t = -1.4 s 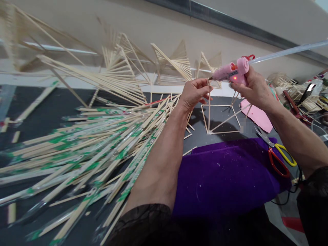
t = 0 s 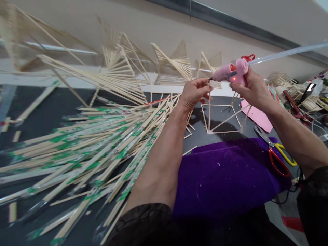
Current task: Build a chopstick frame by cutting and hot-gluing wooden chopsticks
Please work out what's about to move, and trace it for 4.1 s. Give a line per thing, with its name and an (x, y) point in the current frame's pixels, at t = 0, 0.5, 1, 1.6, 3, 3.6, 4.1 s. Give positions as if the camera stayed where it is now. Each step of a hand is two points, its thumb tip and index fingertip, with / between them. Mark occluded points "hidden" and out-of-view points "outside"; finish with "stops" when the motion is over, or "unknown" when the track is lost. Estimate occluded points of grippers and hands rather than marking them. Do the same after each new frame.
pink hot glue gun: (233, 71) (234, 70) (252, 67) (282, 102) (265, 117) stops
right hand: (230, 86)/(232, 76) (228, 84)/(231, 73) (243, 79)/(247, 78) (278, 102)/(279, 107) (207, 94)/(205, 97) stops

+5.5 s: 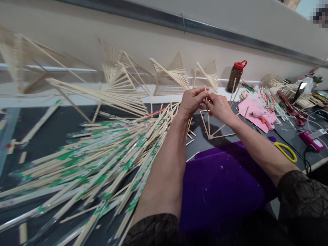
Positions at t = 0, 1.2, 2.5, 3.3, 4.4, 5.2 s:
left hand: (208, 93)/(210, 90) (207, 93)/(210, 92) (209, 91)/(211, 94) (212, 86)/(212, 93) stops
right hand: (205, 100)/(203, 104) (207, 102)/(204, 106) (208, 100)/(207, 104) (210, 87)/(206, 90) stops

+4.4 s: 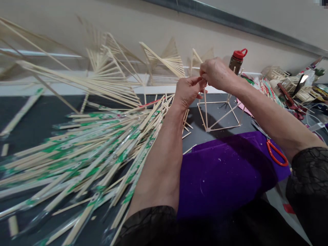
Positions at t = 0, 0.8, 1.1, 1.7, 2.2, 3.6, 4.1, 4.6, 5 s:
left hand: (208, 76)/(209, 82) (209, 75)/(210, 82) (211, 76)/(208, 85) (207, 77)/(205, 86) (188, 59)/(188, 61) (219, 137)/(221, 137) (207, 125)/(210, 124) (214, 132)/(215, 131) (215, 133)/(216, 133)
right hand: (207, 77)/(204, 81) (207, 77)/(204, 81) (207, 76)/(206, 83) (235, 76)/(229, 80) (251, 98)/(245, 97) (293, 121)/(287, 122) outside/(322, 97) unknown

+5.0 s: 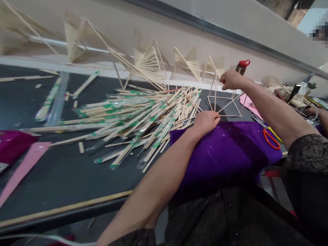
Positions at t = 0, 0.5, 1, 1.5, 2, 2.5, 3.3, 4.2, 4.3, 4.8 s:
left hand: (218, 118)/(219, 120) (218, 118)/(219, 121) (217, 119)/(218, 121) (216, 119)/(216, 122) (212, 118)/(212, 118) (213, 115)/(209, 111) stops

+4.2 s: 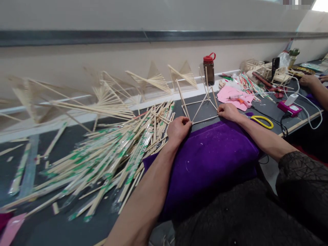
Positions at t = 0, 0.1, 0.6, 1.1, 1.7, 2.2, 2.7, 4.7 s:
chopstick frame with square base: (200, 106) (200, 106) (200, 106) (200, 105) (199, 104) (201, 105) (200, 97) (205, 104)
right hand: (220, 114)/(218, 114) (220, 114)/(218, 114) (222, 114)/(218, 113) (220, 113)/(218, 112) (220, 110)/(217, 109) (221, 112)/(218, 112) (219, 111)/(216, 112) (225, 112)/(220, 107)

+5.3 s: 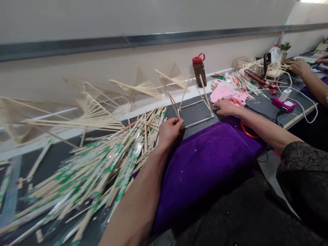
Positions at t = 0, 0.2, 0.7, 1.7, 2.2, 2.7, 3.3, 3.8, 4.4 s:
left hand: (183, 122)/(183, 124) (180, 121)/(181, 123) (180, 122)/(180, 125) (181, 123)/(183, 124) (181, 122)/(183, 124) (174, 121)/(174, 118) (189, 118)/(192, 125) (42, 135)/(42, 148) (152, 132)/(155, 129)
right hand: (218, 113)/(213, 109) (216, 117)/(211, 112) (223, 107)/(222, 108) (201, 125)/(200, 125) (238, 95)/(239, 96) (227, 93)/(230, 94) (183, 89)/(194, 95) (211, 123)/(213, 122) (190, 127)/(190, 127)

